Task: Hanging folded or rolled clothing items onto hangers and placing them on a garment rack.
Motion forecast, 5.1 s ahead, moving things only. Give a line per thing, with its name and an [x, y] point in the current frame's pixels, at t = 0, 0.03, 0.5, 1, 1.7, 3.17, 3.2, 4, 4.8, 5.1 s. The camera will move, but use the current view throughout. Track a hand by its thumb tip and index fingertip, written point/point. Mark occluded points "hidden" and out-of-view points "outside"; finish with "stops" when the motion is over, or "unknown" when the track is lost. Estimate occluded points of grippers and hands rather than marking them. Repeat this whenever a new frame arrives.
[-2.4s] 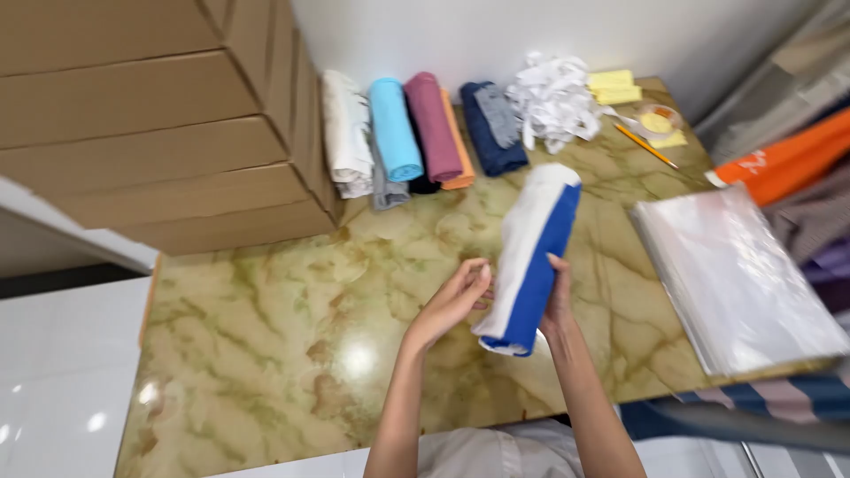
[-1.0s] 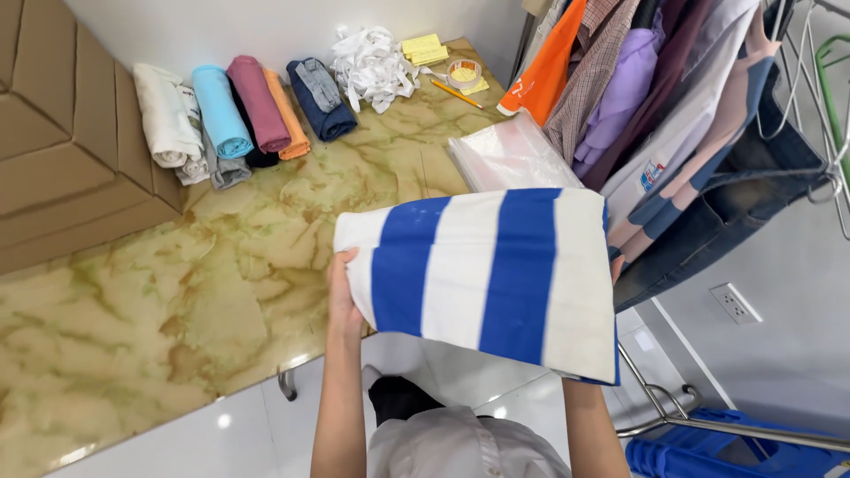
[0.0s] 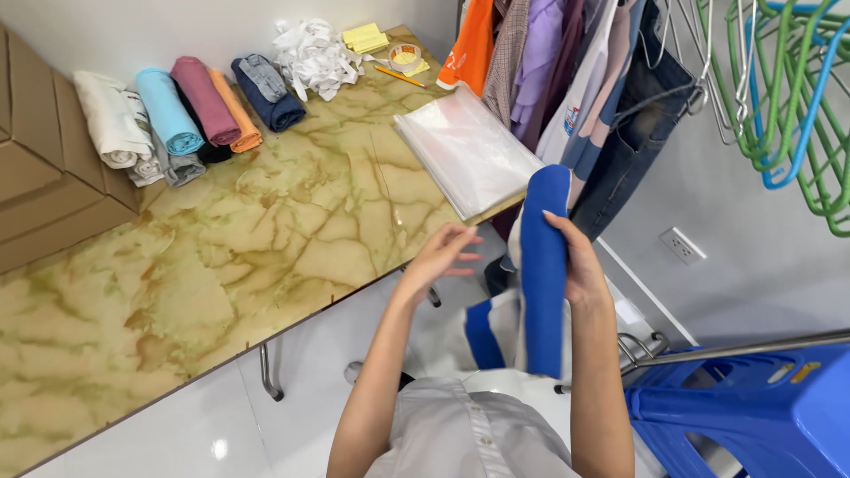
blue and white striped sweater: [538, 279] [532, 280] [495, 260] [517, 277] [496, 267] [512, 254] [511, 256] [534, 258] [500, 238] [508, 239]
silver wire hanger: [744, 66] [744, 66] [744, 66] [744, 66] [744, 66] [744, 66] [744, 66] [744, 66] [755, 9] [779, 3]
left hand: [475, 228]/[474, 234] [485, 227]/[483, 233] [504, 234]/[486, 234] [506, 239]/[488, 226] [490, 212]/[488, 209] [538, 233]/[537, 238] [540, 232]/[537, 240] [512, 168]/[507, 191] [544, 136]/[523, 167] [539, 134]/[522, 163]
right hand: [557, 222]/[549, 223] [550, 221]/[550, 218] [534, 226]/[529, 207] [574, 229]/[574, 207] [497, 269]/[516, 284] [516, 245]/[523, 242] [514, 245]/[518, 251] [653, 198]/[657, 192] [719, 62]/[710, 68] [741, 79]/[716, 103]

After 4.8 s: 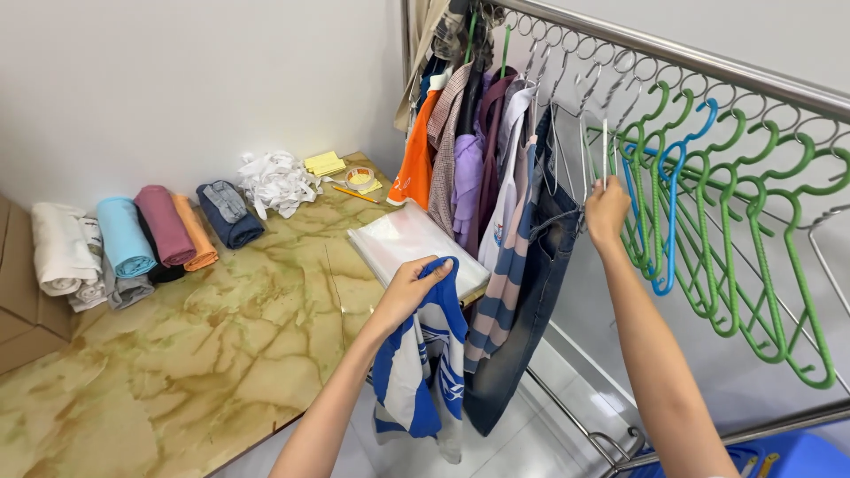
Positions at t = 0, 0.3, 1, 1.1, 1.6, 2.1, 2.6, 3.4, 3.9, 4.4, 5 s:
blue and white striped sweater: [422, 356] [432, 355] [406, 360] [403, 360] [395, 370] [386, 397] [375, 415] [428, 375] [468, 378] [464, 385] [424, 369]
silver wire hanger: [606, 153] [609, 158] [612, 161] [602, 186] [572, 282] [522, 293] [501, 318] [463, 326] [465, 341] [468, 324] [442, 313]
left hand: [454, 258]/[439, 286] [451, 255]/[440, 280] [422, 257]/[415, 285] [414, 255]/[409, 283] [411, 271]/[409, 295] [427, 314]/[416, 330] [430, 340]/[414, 355] [357, 314]/[355, 331] [392, 344]/[390, 343] [379, 330]/[381, 325] [371, 308]/[358, 313]
right hand: [603, 182]/[598, 185] [615, 199]/[603, 216] [609, 212]/[605, 223] [593, 240]/[588, 256] [574, 289]/[572, 304] [542, 282]/[540, 320] [496, 304]/[496, 345] [501, 298]/[514, 323] [473, 326]/[487, 342] [489, 294]/[501, 319] [545, 356]/[537, 334]

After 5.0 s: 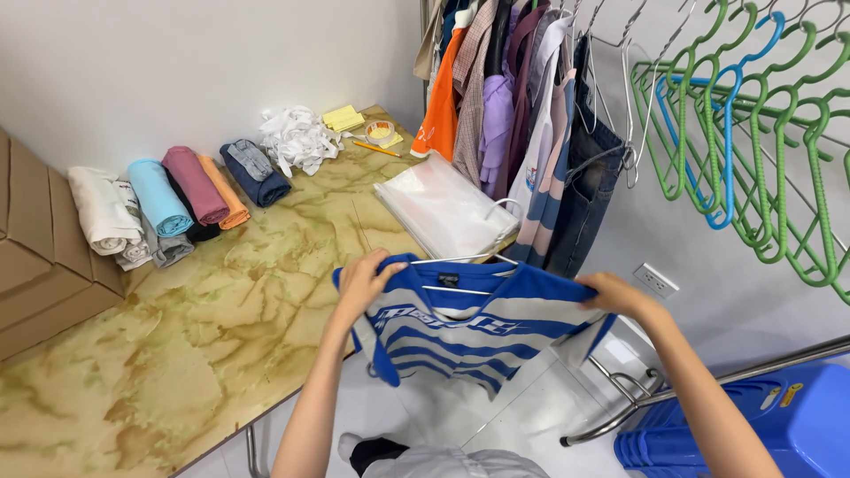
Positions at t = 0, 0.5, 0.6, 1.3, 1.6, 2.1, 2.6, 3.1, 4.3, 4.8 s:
blue and white striped sweater: [458, 323] [458, 314] [465, 322] [672, 389] [653, 378] [605, 361] [604, 322] [599, 228] [613, 179] [610, 209]
silver wire hanger: [478, 266] [473, 244] [481, 248] [602, 277] [626, 260] [613, 258] [611, 209] [647, 83] [654, 72] [634, 70]
dark blue jeans on a hanger: [584, 193] [584, 193] [584, 193] [584, 193] [584, 193] [584, 193] [579, 241] [560, 221] [555, 235] [571, 239]
left hand: [404, 265]/[391, 270] [386, 255]/[373, 269] [397, 254]/[383, 268] [567, 230]/[581, 221] [587, 216]/[613, 196] [619, 207]/[645, 187] [596, 170]/[599, 165] [587, 158]/[582, 157] [579, 189]/[574, 187] [568, 212]/[568, 211]
right hand: [577, 308]/[569, 287] [580, 300]/[577, 287] [576, 291]/[587, 298] [699, 302]/[681, 280] [700, 306]/[699, 283] [674, 302]/[668, 289] [649, 250]/[647, 234] [642, 141]/[655, 121] [656, 182]/[676, 149] [606, 219]/[618, 184]

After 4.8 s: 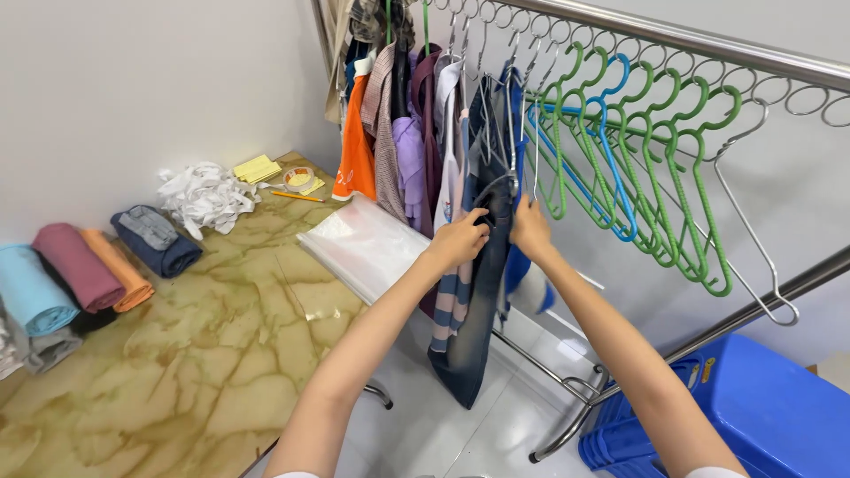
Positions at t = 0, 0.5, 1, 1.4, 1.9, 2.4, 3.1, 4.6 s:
blue and white striped sweater: [525, 226] [529, 221] [509, 173] stops
beige top with dark print: [348, 33] [348, 33] [348, 33] [348, 33] [348, 33] [348, 33] outside [174, 119]
dark blue jeans on a hanger: [485, 266] [485, 197] stops
left hand: [482, 238]/[483, 237] [469, 276]/[473, 274] [478, 273]/[482, 272] [377, 223]/[386, 222] [257, 180]/[270, 180] [249, 120]/[260, 122] [291, 53]/[297, 58] [267, 179]/[280, 154]
right hand: [520, 237]/[524, 205] [538, 294]/[546, 283] [545, 272]/[549, 256] [485, 209]/[484, 203] [356, 173]/[355, 165] [311, 115]/[319, 108] [326, 6]/outside [301, 160]/[371, 174]

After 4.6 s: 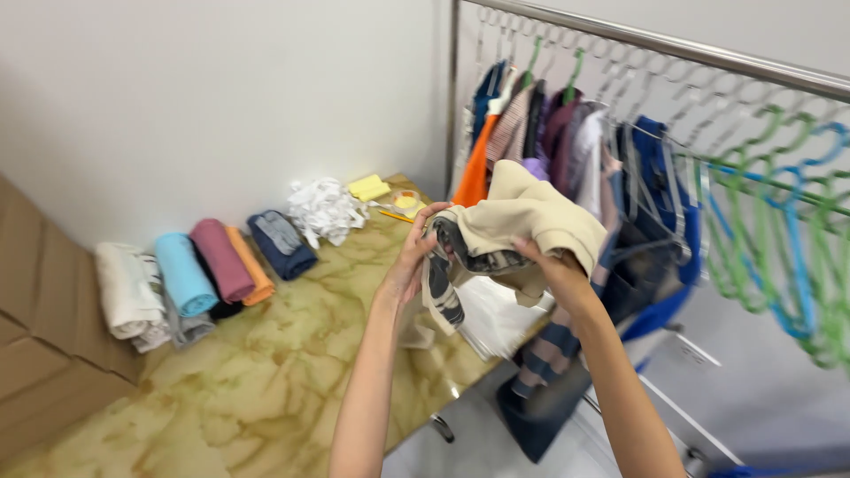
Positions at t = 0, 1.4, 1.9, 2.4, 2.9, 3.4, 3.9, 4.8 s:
beige top with dark print: [511, 239] outside outside outside [690, 473] [631, 370] [589, 247] [620, 400]
silver wire hanger: [627, 166] [627, 166] [627, 166] [627, 166] [627, 166] [627, 166] [636, 135] [637, 308]
left hand: [436, 233]/[442, 203] [607, 381]/[604, 361] [575, 371]/[557, 345] [619, 358]/[628, 363] [571, 353]/[550, 332] [544, 249]/[538, 263] [523, 184]/[514, 209] [566, 298]/[559, 313]
right hand: [490, 226]/[536, 237] [656, 410]/[676, 376] [608, 426]/[624, 381] [610, 420]/[630, 396] [662, 339]/[665, 319] [621, 214]/[646, 199] [645, 152]/[636, 153] [687, 299]/[675, 313]

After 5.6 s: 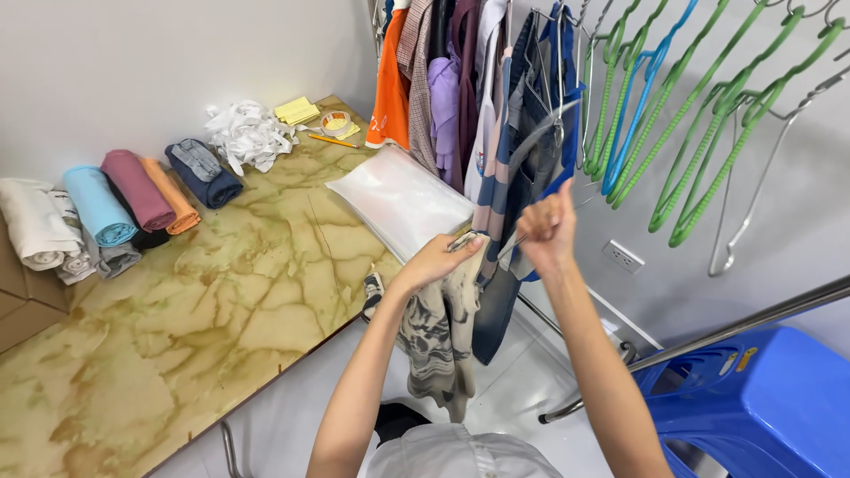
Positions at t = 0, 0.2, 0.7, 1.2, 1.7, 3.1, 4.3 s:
beige top with dark print: [436, 325] [434, 316] [429, 304] [448, 318] [449, 311] [503, 297] [505, 311]
silver wire hanger: [534, 179] [479, 231] [550, 196] [549, 193] [513, 240] [540, 240] [513, 231]
left hand: [483, 239]/[464, 266] [460, 232]/[451, 257] [462, 231]/[460, 248] [474, 233]/[476, 242] [458, 213]/[461, 214] [438, 231]/[435, 246] [459, 239]/[448, 233]
right hand: [575, 180]/[557, 223] [522, 211]/[515, 255] [598, 193]/[580, 236] [610, 195]/[587, 237] [542, 217]/[537, 262] [565, 198]/[568, 245] [579, 263]/[581, 276]

